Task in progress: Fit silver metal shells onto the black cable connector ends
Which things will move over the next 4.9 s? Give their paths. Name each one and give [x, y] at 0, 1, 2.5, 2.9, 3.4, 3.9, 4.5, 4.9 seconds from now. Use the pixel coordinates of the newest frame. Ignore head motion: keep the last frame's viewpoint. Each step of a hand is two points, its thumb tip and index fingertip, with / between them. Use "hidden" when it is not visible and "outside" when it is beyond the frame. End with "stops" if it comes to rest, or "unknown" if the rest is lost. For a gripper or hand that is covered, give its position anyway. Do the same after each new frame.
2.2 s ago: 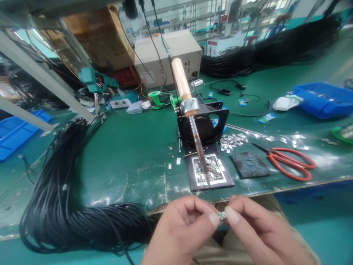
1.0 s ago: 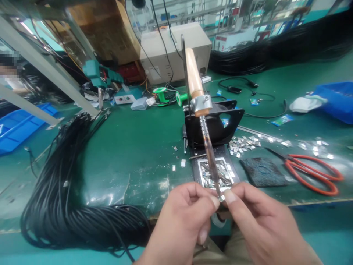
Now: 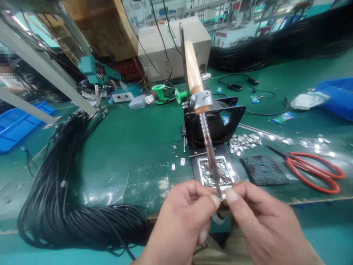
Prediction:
black cable with silver connector end: [222, 197] [223, 198] [221, 198] [222, 197] [223, 197] [222, 197] [223, 202] [222, 205]
left hand: [221, 195]/[213, 205] [221, 194]/[213, 205] [220, 195]/[212, 209] [221, 195]/[214, 207] [221, 194]/[214, 206] [220, 195]/[212, 207] [224, 201]/[214, 215] [224, 203]/[215, 217]
right hand: [225, 188]/[227, 213] [226, 189]/[226, 213] [226, 188]/[227, 214] [227, 188]/[229, 215] [227, 188]/[230, 214] [226, 187]/[227, 213] [227, 195]/[227, 218] [227, 201]/[224, 221]

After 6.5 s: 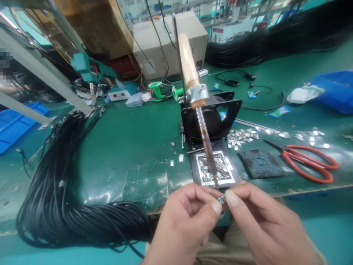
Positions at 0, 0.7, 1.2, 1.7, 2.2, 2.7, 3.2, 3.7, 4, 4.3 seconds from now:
left hand: [224, 201]/[217, 215] [225, 201]/[218, 216] [224, 201]/[217, 216] [222, 197]/[216, 212] [221, 195]/[217, 210] [220, 195]/[217, 210] [223, 197]/[217, 210] stops
right hand: [226, 194]/[225, 212] [223, 194]/[221, 210] [226, 194]/[223, 211] [224, 192]/[223, 207] [224, 191]/[221, 203] [225, 192]/[220, 204] [225, 191]/[221, 204] [225, 191]/[217, 195] [224, 191]/[216, 195] [224, 191]/[218, 199]

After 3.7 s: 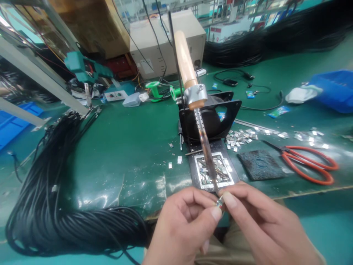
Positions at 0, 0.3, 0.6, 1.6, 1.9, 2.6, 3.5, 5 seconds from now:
black cable with silver connector end: [220, 202] [219, 201] [219, 201] [220, 202] [220, 201] [219, 196] [219, 194] [221, 202]
left hand: [221, 204]/[215, 215] [222, 205]/[215, 216] [222, 203]/[215, 215] [221, 201]/[215, 213] [220, 199]/[213, 209] [216, 192]/[212, 204] [216, 192]/[212, 203] [228, 206]/[219, 218]
right hand: [225, 195]/[216, 199] [224, 195]/[216, 199] [224, 195]/[217, 203] [227, 198]/[223, 212] [225, 196]/[221, 210] [223, 190]/[218, 205] [223, 188]/[219, 203] [227, 195]/[224, 212]

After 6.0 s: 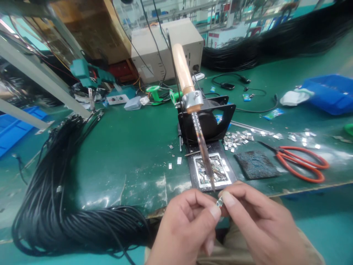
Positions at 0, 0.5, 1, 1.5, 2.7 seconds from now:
black cable with silver connector end: [220, 202] [220, 202] [219, 202] [219, 202] [227, 214]
left hand: [225, 203]/[216, 219] [221, 203]/[214, 215] [221, 205]/[214, 216] [222, 204]/[214, 214] [228, 214]/[218, 223]
right hand: [222, 194]/[221, 211] [222, 194]/[220, 210] [222, 193]/[219, 209] [221, 195]/[219, 211] [234, 207]/[231, 221]

